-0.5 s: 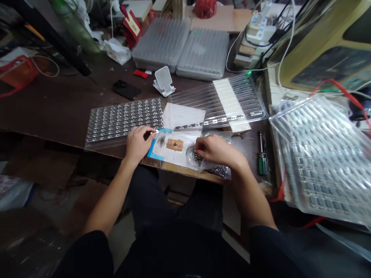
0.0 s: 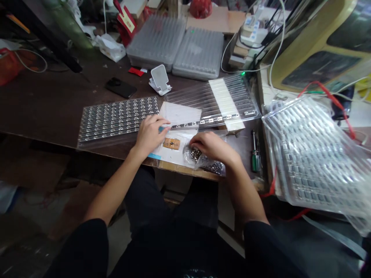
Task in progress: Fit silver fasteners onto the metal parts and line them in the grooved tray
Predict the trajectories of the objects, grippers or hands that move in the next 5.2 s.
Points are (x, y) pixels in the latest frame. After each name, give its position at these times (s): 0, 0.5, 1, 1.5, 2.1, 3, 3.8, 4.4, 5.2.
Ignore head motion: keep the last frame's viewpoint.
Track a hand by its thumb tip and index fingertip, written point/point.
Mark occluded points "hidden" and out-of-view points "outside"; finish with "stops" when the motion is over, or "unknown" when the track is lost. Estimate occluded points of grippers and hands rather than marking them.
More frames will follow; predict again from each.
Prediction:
slim dark metal part: (172, 127) (158, 135) (164, 142) (167, 144) (158, 137) (172, 142) (149, 133) (142, 134) (142, 134)
slim dark metal part: (185, 125) (185, 125) (185, 125) (185, 125) (185, 125) (185, 125) (185, 125) (176, 126) (156, 138)
left hand: (168, 128)/(170, 125) (157, 134)/(160, 133) (166, 141)/(166, 139) (169, 143)/(169, 142) (159, 136)/(160, 133) (176, 142)/(175, 141) (154, 130)/(155, 130) (178, 126)/(179, 125) (161, 136)/(161, 134)
right hand: (193, 144)/(188, 146) (172, 143)/(168, 145) (186, 144)/(180, 147) (195, 146)/(192, 149) (172, 142)/(168, 145) (187, 139)/(182, 140) (197, 149)/(193, 152) (196, 149)/(191, 153) (173, 145)/(169, 145)

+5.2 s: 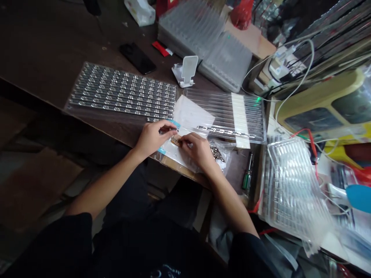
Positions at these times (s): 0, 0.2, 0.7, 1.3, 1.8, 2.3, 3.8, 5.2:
slim dark metal part: (169, 130) (169, 130) (175, 138) (175, 136) (168, 128) (178, 137) (158, 114) (144, 118)
slim dark metal part: (202, 129) (202, 129) (202, 129) (202, 129) (202, 129) (202, 129) (202, 129) (166, 127)
left hand: (178, 130)/(176, 128) (177, 130)/(177, 129) (182, 139)/(181, 138) (180, 135)/(180, 135) (175, 129)/(176, 127) (186, 137)/(184, 136) (171, 116)/(172, 115) (169, 126)/(172, 126)
right hand: (183, 142)/(178, 141) (178, 144)/(176, 142) (201, 156)/(197, 151) (199, 142)/(192, 143) (182, 142)/(176, 142) (209, 139)/(199, 137) (207, 158)/(202, 155) (190, 140)/(185, 141)

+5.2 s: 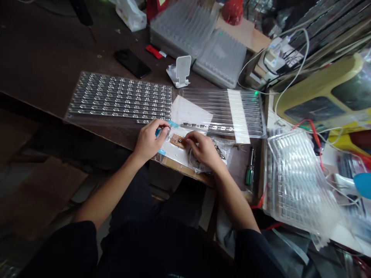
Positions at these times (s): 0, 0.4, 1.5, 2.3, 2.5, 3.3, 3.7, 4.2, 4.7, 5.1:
slim dark metal part: (163, 128) (158, 126) (174, 139) (164, 128) (165, 129) (166, 129) (168, 131) (179, 138) (175, 131) (170, 126)
left hand: (167, 127)/(169, 127) (161, 125)/(164, 124) (181, 141)/(179, 141) (173, 128)/(168, 126) (172, 128)/(169, 126) (170, 129)/(171, 126) (176, 131)/(176, 129) (186, 140)/(184, 139) (184, 134)/(181, 131) (176, 125)/(170, 124)
right hand: (188, 139)/(183, 141) (183, 140)/(178, 141) (202, 155)/(197, 151) (190, 142)/(183, 141) (185, 140)/(181, 141) (182, 141)/(176, 142) (187, 141)/(178, 140) (199, 139)/(192, 138) (223, 137)/(216, 134) (245, 171)/(247, 161)

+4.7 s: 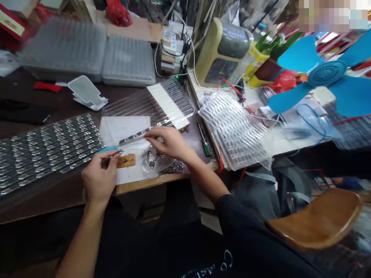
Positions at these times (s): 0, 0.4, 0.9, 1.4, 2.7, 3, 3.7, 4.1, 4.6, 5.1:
green-handled screwdriver: (204, 141) (205, 136) (210, 148) (156, 163) (155, 180) (155, 174) (156, 168) (155, 170) (156, 168) (152, 165)
slim dark metal part: (113, 156) (94, 158) (96, 162) (105, 166) (118, 173) (119, 171) (122, 167) (118, 167) (116, 168) (122, 165)
left hand: (119, 154)/(117, 153) (95, 156)/(96, 155) (94, 161)/(102, 153) (105, 165)/(113, 158) (115, 175)/(123, 169) unknown
right hand: (150, 137)/(145, 137) (197, 148)/(196, 139) (195, 154)/(195, 144) (150, 174)/(137, 172) (155, 184)/(146, 195) (155, 188)/(150, 180) (155, 183)/(157, 172) (154, 180)/(153, 182) (152, 185)/(150, 173) (148, 179)/(143, 166)

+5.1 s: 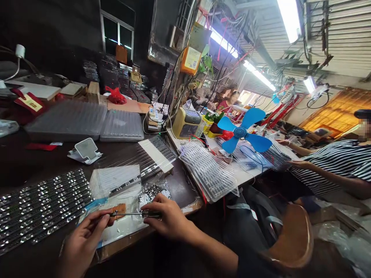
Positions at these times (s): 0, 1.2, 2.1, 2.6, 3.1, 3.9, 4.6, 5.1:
green-handled screwdriver: (139, 214) (184, 188) stops
slim dark metal part: (111, 215) (118, 223) (118, 221) (100, 217) (96, 217) (105, 216) (80, 216) (58, 217)
left hand: (108, 214)/(106, 211) (124, 219)/(122, 219) (126, 220)/(122, 215) (106, 209)/(109, 204) (101, 212)/(102, 207) (112, 211)/(114, 209) (79, 212)/(79, 210) (76, 205)/(71, 205)
right hand: (143, 221)/(139, 208) (174, 198)/(171, 195) (143, 216)/(137, 217) (128, 200)/(121, 204) (115, 213)/(111, 214) (139, 196)/(134, 198) (153, 189)/(150, 191) (169, 190)/(165, 192)

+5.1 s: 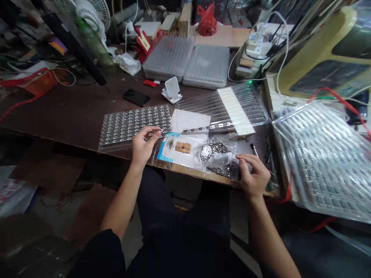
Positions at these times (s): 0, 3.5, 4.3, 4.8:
slim dark metal part: (154, 134) (139, 133) (133, 144) (127, 143)
left hand: (162, 131)/(161, 130) (144, 127)/(151, 125) (139, 143)/(141, 139) (133, 140)/(135, 141)
right hand: (241, 158)/(235, 158) (249, 159)/(245, 156) (246, 158)/(244, 155) (245, 158)/(244, 155)

